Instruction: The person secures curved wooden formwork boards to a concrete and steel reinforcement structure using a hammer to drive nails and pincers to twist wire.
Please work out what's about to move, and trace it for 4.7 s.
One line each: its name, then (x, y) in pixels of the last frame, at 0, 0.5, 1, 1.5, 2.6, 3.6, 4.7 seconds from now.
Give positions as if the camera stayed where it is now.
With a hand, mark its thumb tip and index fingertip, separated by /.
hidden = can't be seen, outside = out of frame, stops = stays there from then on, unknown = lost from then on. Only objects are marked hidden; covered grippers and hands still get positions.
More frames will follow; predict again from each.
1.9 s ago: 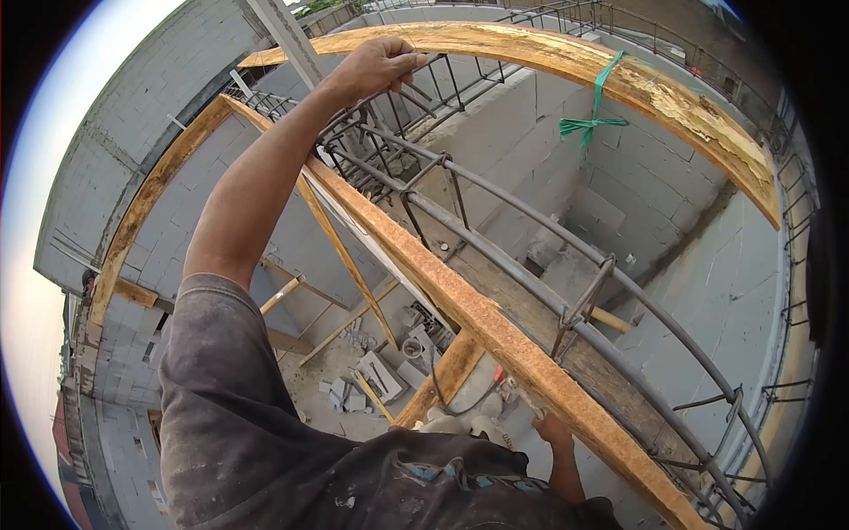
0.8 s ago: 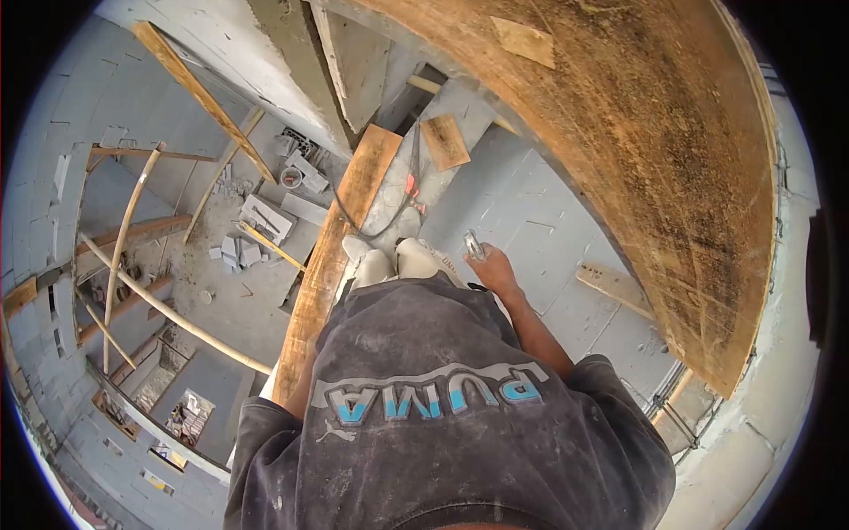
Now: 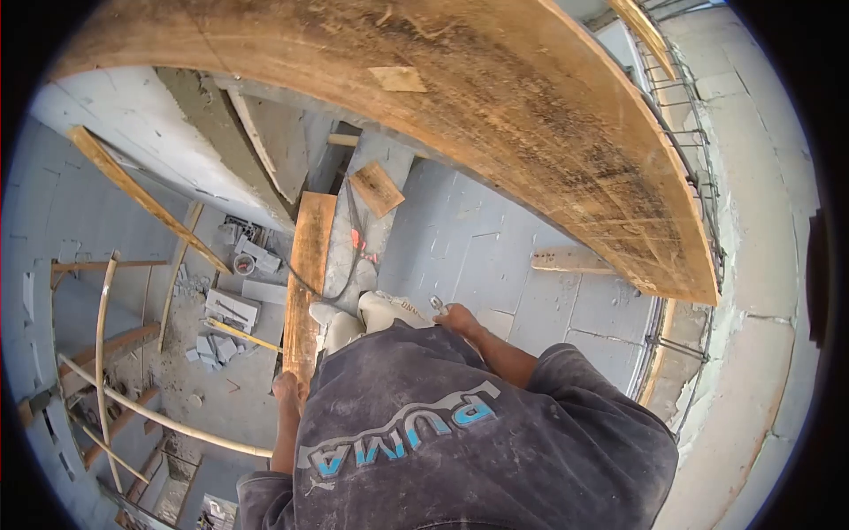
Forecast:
claw hammer with wooden handle: (440, 309) (442, 309) (449, 326) (450, 313) (455, 333) (451, 334) (450, 323)
left hand: (293, 375)/(293, 374) (401, 202)/(408, 194) (456, 160)/(467, 162) (460, 158)/(473, 170) (508, 193)/(497, 148) (556, 224)/(534, 180) (363, 324)/(345, 309)
right hand: (433, 320)/(444, 320) (434, 321)/(444, 321) (445, 334)/(452, 336) (444, 323)/(450, 323) (446, 342)/(452, 346) (441, 343)/(446, 347) (447, 335)/(458, 335)

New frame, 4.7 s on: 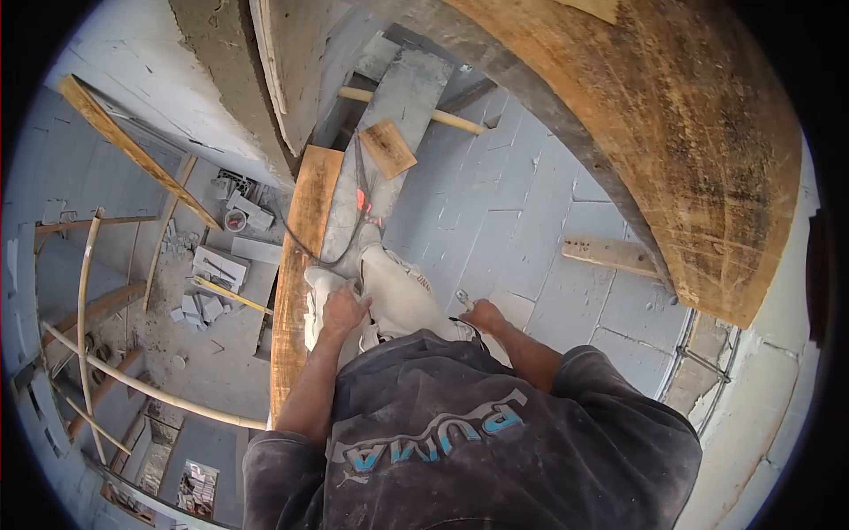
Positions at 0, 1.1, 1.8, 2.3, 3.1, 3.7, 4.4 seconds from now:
claw hammer with wooden handle: (467, 303) (411, 132) (409, 142) (396, 201) (433, 206) (525, 293) (521, 335)
steel nail: hidden (391, 120) (391, 120) (380, 193) (416, 212) (509, 286) (662, 278)
left hand: (374, 299)/(353, 281) (329, 250)/(324, 241) (341, 236)/(336, 232) (378, 208)/(381, 194) (408, 226)/(411, 232) (495, 263)/(490, 268) (668, 281)/(672, 279)
right hand: (463, 316)/(474, 318) (406, 134)/(413, 135) (399, 132)/(402, 136) (384, 201)/(385, 205) (420, 218)/(420, 214) (508, 283)/(503, 279) (491, 353)/(486, 338)

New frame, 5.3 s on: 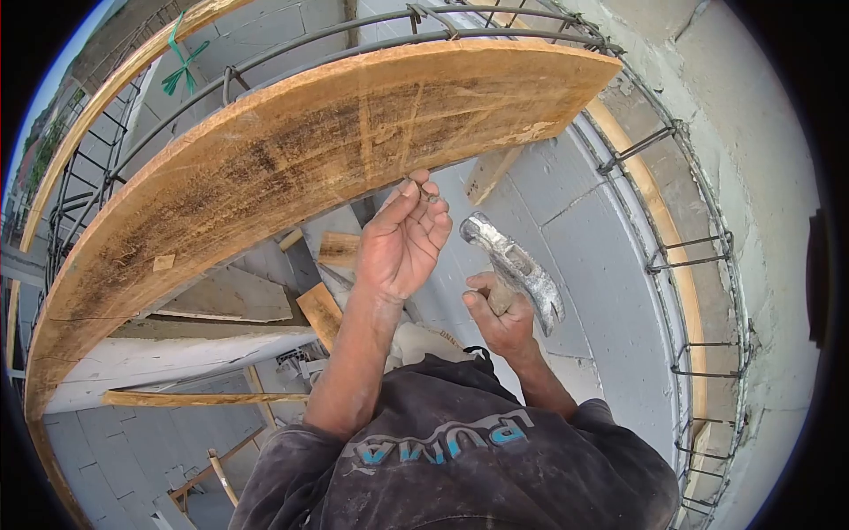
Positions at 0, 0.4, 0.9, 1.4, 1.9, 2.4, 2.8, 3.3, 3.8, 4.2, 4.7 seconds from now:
claw hammer with wooden handle: (504, 278) (485, 253) (549, 286) (489, 255) (536, 282) (526, 256) (530, 274) (573, 343) (462, 244) (463, 242) (483, 246)
left hand: (404, 190)/(421, 174) (409, 183)/(420, 168) (405, 182)/(420, 166) (401, 180)/(421, 169) (402, 180)/(421, 167) (369, 183)/(392, 189) (361, 186)/(376, 191) stops
right hand: (463, 299)/(469, 285) (463, 281)/(472, 274) (477, 285)/(480, 276) (464, 282)/(468, 278) (476, 291)/(479, 281) (493, 283)/(492, 281) (483, 286)/(482, 280) (508, 295)/(504, 285) (450, 281)/(453, 277) (452, 284)/(455, 279) (458, 281)/(460, 281)

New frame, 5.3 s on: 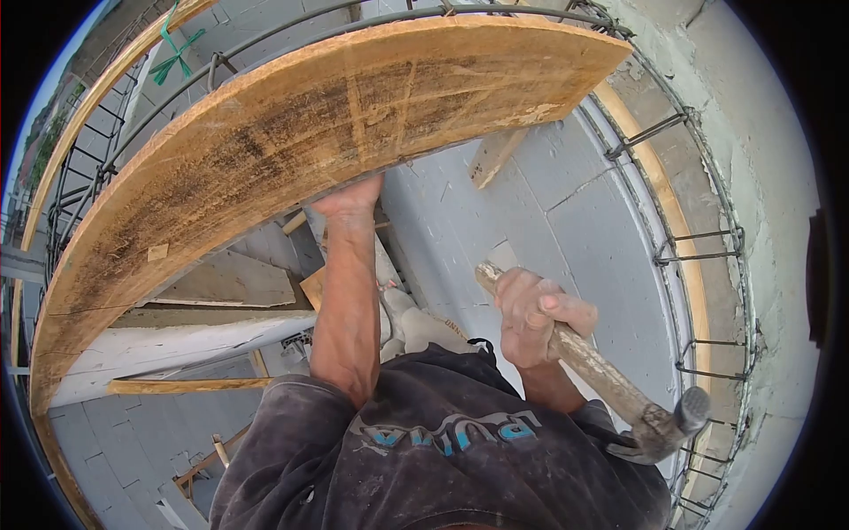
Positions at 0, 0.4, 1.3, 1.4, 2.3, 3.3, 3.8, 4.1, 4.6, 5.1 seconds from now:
claw hammer with wooden handle: (597, 371) (518, 277) (515, 243) (610, 362) (441, 236) (386, 277) (393, 247) (426, 231) (494, 237) (488, 233)
left hand: (282, 165)/(326, 112) (279, 165)/(322, 113) (274, 172)/(320, 115) (275, 169)/(320, 114) (283, 163)/(327, 115) (131, 318)/(139, 251) (120, 334)/(123, 269) (116, 330)/(117, 271) (114, 323)/(111, 270) (118, 320)/(115, 264)
right hand: (507, 291)/(510, 275) (455, 252)/(449, 248) (462, 271)/(460, 258) (498, 286)/(490, 275) (438, 267)/(437, 263) (383, 306)/(388, 301) (369, 280)/(375, 264) (390, 261)/(397, 249) (450, 254)/(455, 252) (444, 248)/(461, 260)

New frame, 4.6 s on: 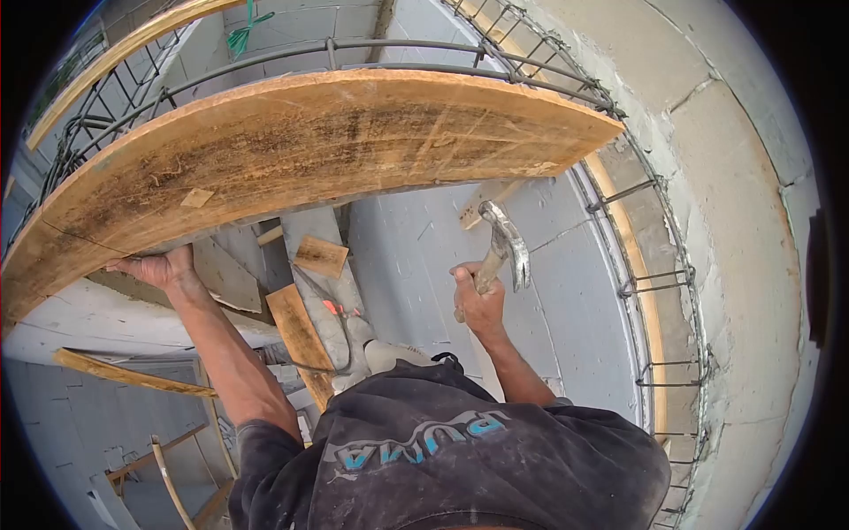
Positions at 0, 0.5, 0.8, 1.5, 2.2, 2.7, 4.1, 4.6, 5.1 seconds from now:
claw hammer with wooden handle: (492, 262) (486, 259) (479, 258) (408, 282) hidden hidden (336, 346) (330, 341) (330, 341)
thin strand of tie wire: hidden hidden hidden hidden hidden hidden hidden (339, 371) (366, 380)
left hand: (110, 264)/(115, 211) (115, 262)/(119, 208) (118, 259)/(127, 199) (111, 267)/(125, 218) (130, 266)/(146, 230) (203, 302)/(222, 288) (389, 417)/(371, 419) stops
right hand: (455, 271)/(456, 272) (452, 265)/(461, 279) (449, 264)/(462, 280) (403, 283)/(414, 288) (422, 303)/(432, 307) (428, 300)/(438, 302) (340, 352)/(334, 343) (345, 371)/(341, 370) (369, 383)/(369, 382)

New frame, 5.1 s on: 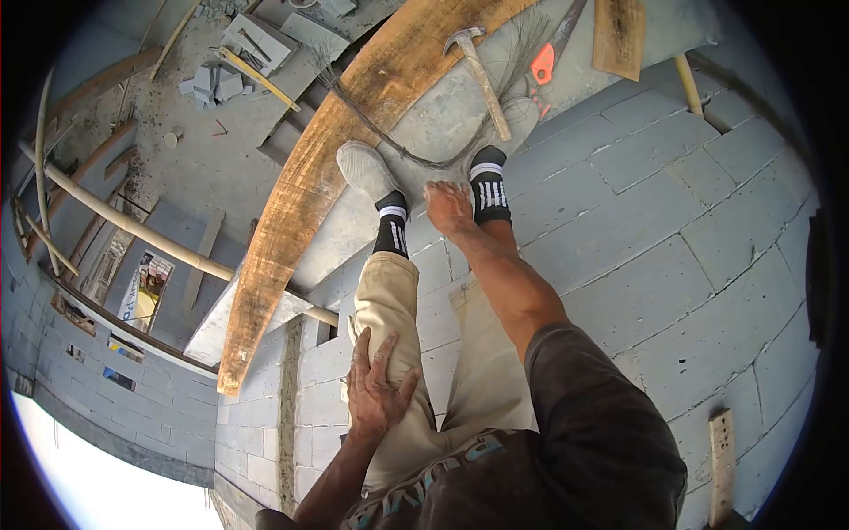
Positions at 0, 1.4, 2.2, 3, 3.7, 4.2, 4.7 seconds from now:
thin strand of tie wire: (430, 184) (532, 432) outside hidden hidden hidden hidden
left hand: (415, 372)/(390, 336) (488, 250)/(482, 248) unknown
right hand: (428, 195)/(429, 191) (549, 440)/(541, 433) outside unknown

